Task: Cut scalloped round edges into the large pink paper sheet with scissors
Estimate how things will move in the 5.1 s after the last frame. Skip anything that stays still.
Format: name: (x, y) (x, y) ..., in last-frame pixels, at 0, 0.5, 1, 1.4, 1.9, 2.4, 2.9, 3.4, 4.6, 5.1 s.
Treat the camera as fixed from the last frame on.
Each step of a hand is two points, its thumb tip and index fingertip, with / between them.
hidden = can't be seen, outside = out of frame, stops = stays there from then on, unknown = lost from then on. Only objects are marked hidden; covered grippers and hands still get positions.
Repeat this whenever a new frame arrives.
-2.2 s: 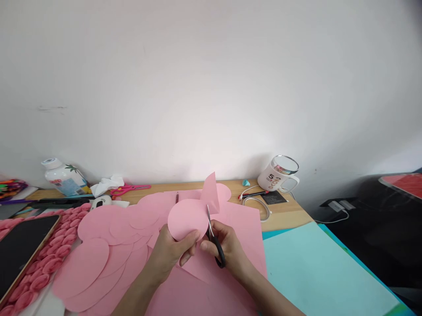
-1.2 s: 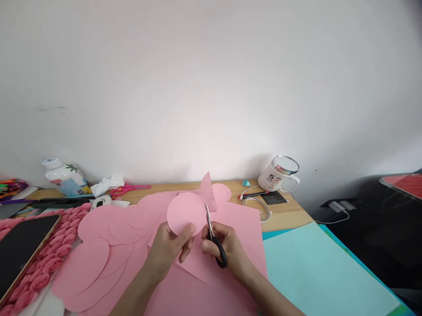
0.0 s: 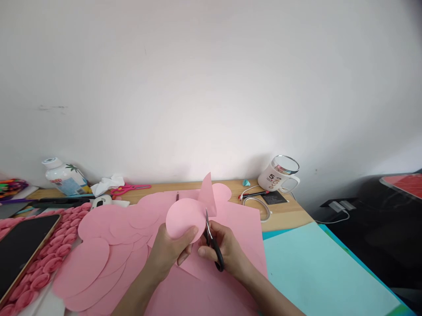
left hand: (196, 229)/(185, 251) (197, 230)/(187, 249) (197, 229)/(189, 245) (196, 229)/(187, 244) (195, 226)/(182, 239) (194, 226)/(180, 249) (196, 228)/(186, 245) (197, 230)/(192, 241) (197, 231)/(183, 248) (194, 226)/(183, 249)
right hand: (198, 258)/(205, 242) (199, 253)/(207, 244) (200, 251)/(206, 244) (199, 250)/(206, 244) (199, 247)/(206, 246) (199, 247)/(206, 249) (197, 251)/(204, 245) (199, 251)/(208, 243) (200, 246)/(206, 245) (199, 244)/(207, 248)

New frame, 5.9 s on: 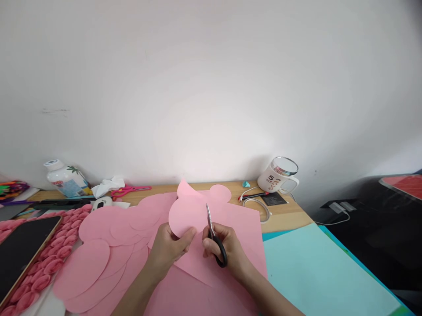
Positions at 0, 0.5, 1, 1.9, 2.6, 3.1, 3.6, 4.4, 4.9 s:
black-handled scissors: (214, 239) (214, 234) (215, 231) (224, 225) (220, 252) (203, 269) (219, 238) (198, 258) (218, 237)
pink paper circle: (188, 217) (133, 216) (126, 224) hidden hidden hidden hidden hidden hidden
large pink paper sheet: (196, 251) (196, 251) (193, 232) (204, 216) (191, 203) (183, 214) (196, 191) (202, 212) (187, 200)
left hand: (195, 229)/(182, 245) (155, 207)/(157, 216) (167, 210)/(164, 205) (194, 247)/(193, 251) (188, 281)/(212, 241) (160, 205)/(178, 213) (163, 209)/(182, 204) (185, 230)/(188, 221) (176, 219)/(177, 216)
right hand: (202, 240)/(208, 247) (200, 235)/(207, 239) (205, 229)/(209, 237) (223, 218)/(212, 218) (204, 251)/(205, 244) (201, 258)/(192, 271) (218, 233)/(208, 233) (193, 266)/(187, 256) (203, 239)/(205, 239)

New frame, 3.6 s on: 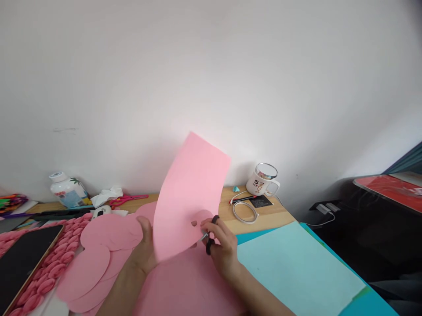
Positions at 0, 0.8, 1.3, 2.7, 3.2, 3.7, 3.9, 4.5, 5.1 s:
black-handled scissors: (210, 236) (192, 256) (208, 234) (197, 255) (201, 249) (198, 252) (198, 253) (200, 249) (202, 246)
large pink paper sheet: (189, 195) (195, 214) (181, 203) (162, 202) (172, 211) (172, 212) (172, 212) (163, 224) (166, 223)
left hand: (161, 211)/(178, 207) (180, 231)/(183, 223) (172, 220)/(173, 218) (153, 211)/(175, 203) (177, 224)/(195, 235) unknown
right hand: (209, 232)/(200, 232) (187, 265)/(182, 255) (195, 236)/(198, 236) (182, 276)/(181, 256) (190, 268)/(184, 246) (185, 275)/(183, 251) (185, 274)/(183, 252) (184, 263)/(190, 240) (186, 252)/(191, 234)

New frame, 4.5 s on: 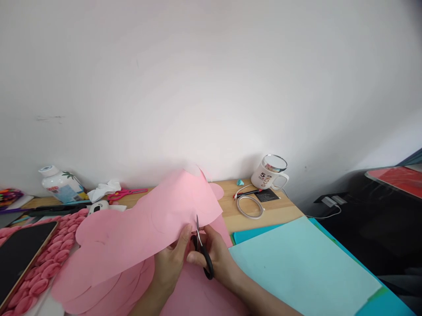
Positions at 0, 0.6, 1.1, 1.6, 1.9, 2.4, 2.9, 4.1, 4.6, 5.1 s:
black-handled scissors: (202, 248) (205, 245) (204, 242) (204, 241) (204, 241) (205, 241) (207, 240) (219, 228) (213, 231) (213, 232)
large pink paper sheet: (162, 222) (164, 221) (166, 216) (169, 211) (169, 209) (175, 212) (176, 213) hidden (164, 217) (150, 208)
left hand: (188, 226)/(184, 219) (194, 229)/(193, 230) (194, 225)/(194, 232) (193, 223)/(194, 231) (193, 223)/(196, 228) (198, 224)/(197, 233) (198, 225)/(197, 228) unknown
right hand: (185, 265)/(191, 238) (187, 253)/(192, 231) (199, 236)/(195, 254) (191, 243)/(194, 237) (191, 241)/(193, 233) (194, 237)/(201, 237) (194, 238)/(207, 239) (207, 224)/(215, 231) (203, 228)/(207, 233) (201, 232)/(208, 233)

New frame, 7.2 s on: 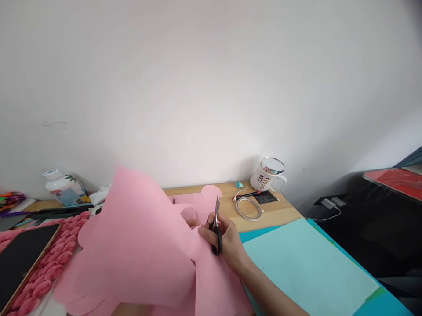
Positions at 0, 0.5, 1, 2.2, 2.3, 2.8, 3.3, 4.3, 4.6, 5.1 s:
black-handled scissors: (216, 229) (212, 234) (225, 220) (214, 227) (202, 242) (194, 242) (198, 237) (205, 233) stops
large pink paper sheet: (142, 246) (172, 254) (161, 203) (150, 230) stops
notched pink paper piece: (214, 276) (212, 281) (204, 278) (157, 197) (159, 197) (164, 199) (168, 206) (178, 208) stops
right hand: (199, 233)/(211, 228) (194, 245)/(205, 234) (207, 225)/(219, 221) (201, 228)/(205, 223) (190, 249)/(192, 236) (178, 261)/(181, 240) (183, 246)/(190, 236) (192, 239)/(201, 229) (194, 236)/(202, 229) (192, 234)/(199, 228)

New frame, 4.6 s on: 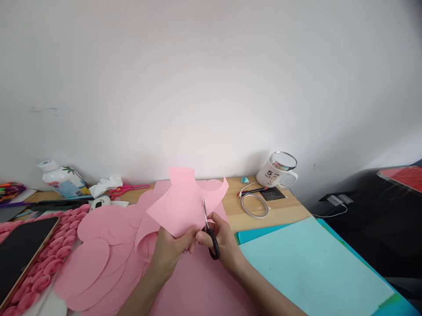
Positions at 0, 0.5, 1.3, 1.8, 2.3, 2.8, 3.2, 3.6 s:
right hand: (198, 236)/(205, 228) (196, 235)/(203, 227) (197, 233)/(207, 228) (196, 231)/(206, 229) (196, 232)/(207, 230) (199, 233)/(206, 223) (200, 233)/(203, 215) (199, 234)/(203, 215)

